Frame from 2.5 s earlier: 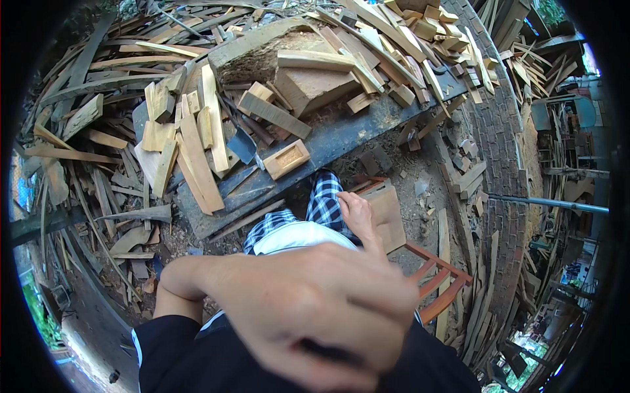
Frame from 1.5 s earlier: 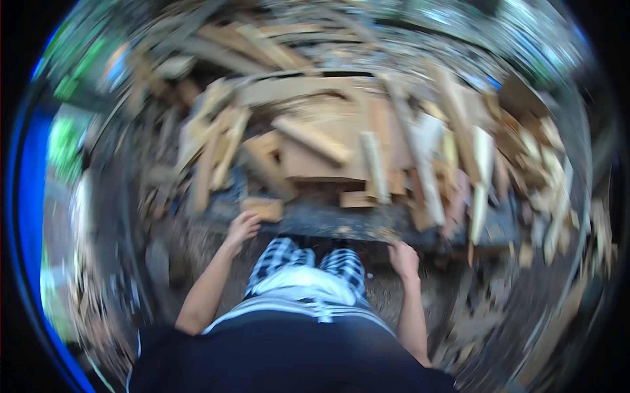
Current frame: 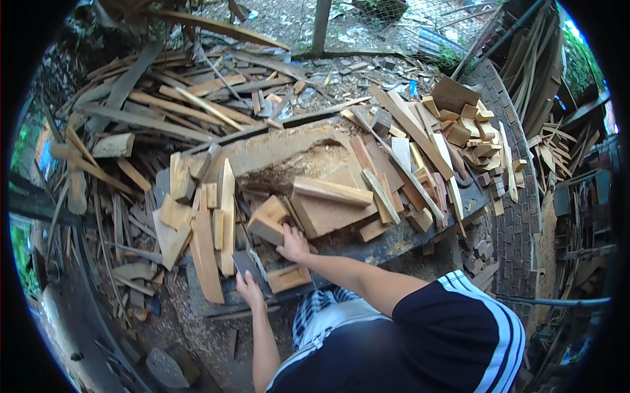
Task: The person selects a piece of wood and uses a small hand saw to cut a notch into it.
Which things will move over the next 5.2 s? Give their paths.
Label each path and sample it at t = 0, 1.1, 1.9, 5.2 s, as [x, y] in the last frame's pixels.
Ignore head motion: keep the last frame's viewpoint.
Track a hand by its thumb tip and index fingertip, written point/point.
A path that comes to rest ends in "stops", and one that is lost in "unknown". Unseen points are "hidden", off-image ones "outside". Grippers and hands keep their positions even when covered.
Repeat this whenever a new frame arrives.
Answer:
dark sandpaper sheet: [246, 265] [250, 241] [318, 259] [409, 209]
short grey-brown wood plank: [269, 232] [389, 249] [429, 167] [426, 183]
left hand: [245, 271]/[245, 266] [245, 244]/[244, 240] [307, 267]/[305, 262] [350, 162]/[343, 161]
right hand: [278, 249]/[285, 223] [388, 273]/[397, 250] [426, 189]/[432, 171] [415, 214]/[411, 209]

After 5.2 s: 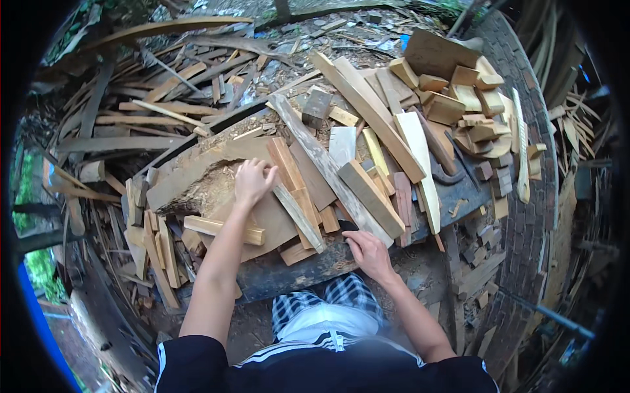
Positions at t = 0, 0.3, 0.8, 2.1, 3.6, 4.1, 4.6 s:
thick yellow wood block: [375, 152] [375, 152] hidden [357, 178] [225, 317] [242, 305] [253, 286]
small rectangular tan wood block: [236, 290] hidden hidden hidden [226, 289] [165, 218] [154, 214]
left hand: [274, 172]/[268, 169] [272, 172]/[265, 175] [278, 182]/[262, 189] [287, 161]/[271, 169] [205, 329]/[217, 312] [220, 318]/[230, 306] [232, 301]/[242, 289]
right hand: [349, 241]/[345, 234] [330, 202]/[325, 196] [344, 122]/[339, 117] [381, 162]/[365, 156] [242, 295]/[221, 282] [161, 238]/[168, 209] [209, 272]/[208, 267]

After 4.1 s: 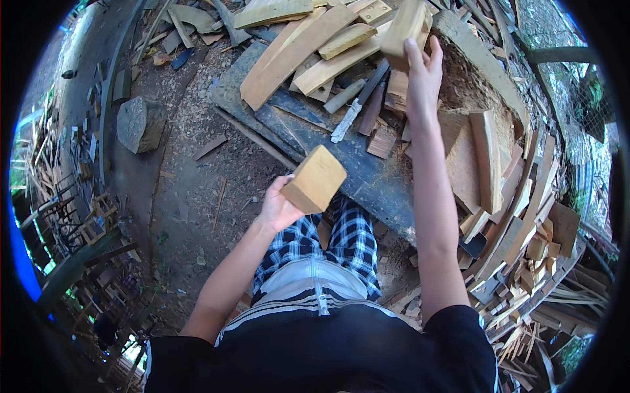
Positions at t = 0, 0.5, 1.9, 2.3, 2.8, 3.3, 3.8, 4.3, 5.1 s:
thick yellow wood block: [314, 180] [339, 172] [359, 148] [356, 143] [358, 146] [346, 154] [349, 166] [351, 165] [360, 162]
narrow metal saw blade tool: [359, 101] [357, 93] [361, 228] [352, 218] [349, 198] [362, 200] [343, 215] [364, 204] [350, 214]
small rectangular tan wood block: [406, 32] [387, 9] [387, 9] [387, 9] [387, 9] [387, 9] hidden hidden hidden
left hand: [288, 175]/[312, 173] [312, 167]/[332, 166] [352, 178]/[332, 142] [356, 173]/[327, 137] [355, 177]/[330, 141] [344, 186]/[324, 144] [346, 195]/[327, 158] [351, 193]/[334, 161] [356, 189]/[337, 161]
right hand: [406, 44]/[428, 40] [344, 119]/[348, 115] [378, 205]/[386, 195] [362, 201]/[362, 187] [368, 188]/[367, 171] [369, 183]/[370, 167] [354, 212]/[352, 197] [370, 200]/[371, 184] [365, 209]/[365, 193]

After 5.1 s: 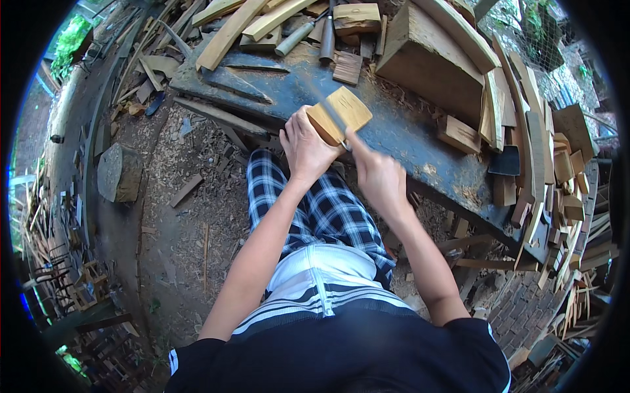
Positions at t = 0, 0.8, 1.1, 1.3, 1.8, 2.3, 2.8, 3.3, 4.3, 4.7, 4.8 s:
narrow metal saw blade tool: [333, 115] [342, 112] [329, 118] [337, 111] [351, 101] [332, 110] [354, 90] [352, 88] [332, 107] [328, 110] [351, 85]
left hand: [344, 144]/[308, 108] [344, 140]/[308, 105] [345, 137]/[308, 103] [346, 139]/[306, 104] [346, 136]/[308, 102] [349, 135]/[310, 103] stops
right hand: [361, 154]/[353, 132] [372, 155]/[362, 130] [368, 157]/[359, 134] [366, 158]/[354, 135] [375, 145]/[365, 121] [368, 155]/[355, 132] [378, 138]/[370, 116] [379, 134]/[373, 112] [364, 146]/[355, 123] [368, 144]/[357, 120] [377, 134]/[369, 111]

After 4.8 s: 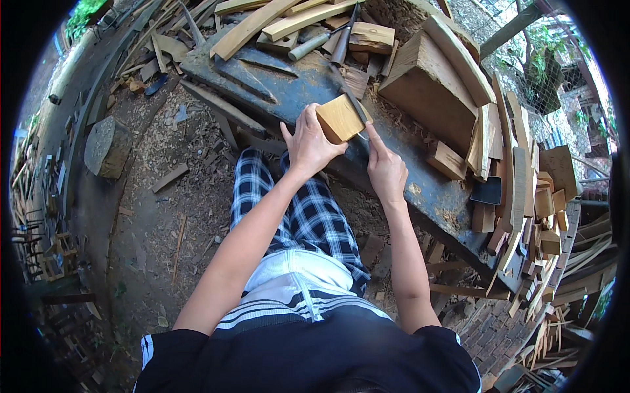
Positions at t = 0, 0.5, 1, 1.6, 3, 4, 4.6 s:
narrow metal saw blade tool: [352, 100] [320, 112] [353, 100] [355, 101] [322, 120] [323, 116] [314, 111]
left hand: [344, 146]/[315, 106] [341, 145]/[312, 107] [345, 147]/[317, 105] [345, 147]/[316, 105] [330, 147]/[298, 102] stops
right hand: [368, 149]/[364, 127] [352, 156]/[345, 133] [368, 146]/[365, 124] [370, 148]/[367, 126] [351, 160]/[346, 137] [348, 149]/[341, 127] [345, 147]/[335, 124]

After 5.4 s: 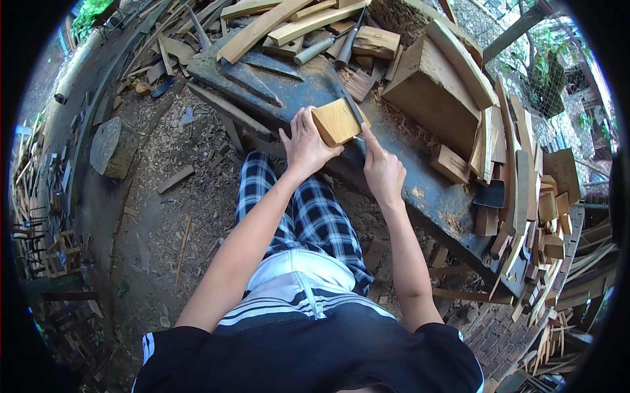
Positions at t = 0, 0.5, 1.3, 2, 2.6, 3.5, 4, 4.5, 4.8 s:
thick yellow wood block: [340, 122] [344, 122] [344, 122] [326, 115] stops
narrow metal saw blade tool: [351, 104] [326, 119] [359, 112] [352, 125] [344, 99] [342, 100] [341, 89] [336, 94] [336, 83]
left hand: [342, 151]/[311, 109] [341, 149]/[310, 108] [344, 149]/[314, 108] [313, 145]/[299, 91] [317, 109]/[302, 85] [313, 105]/[302, 84] [316, 107]/[303, 86] [318, 109]/[303, 89] [322, 110]/[302, 89]
right hand: [370, 148]/[366, 126] [352, 167]/[344, 145] [374, 162]/[369, 137] [373, 164]/[371, 143] [360, 142]/[357, 119] [356, 142]/[352, 121] [355, 135]/[352, 114] [349, 138]/[344, 117] [353, 127]/[350, 109]

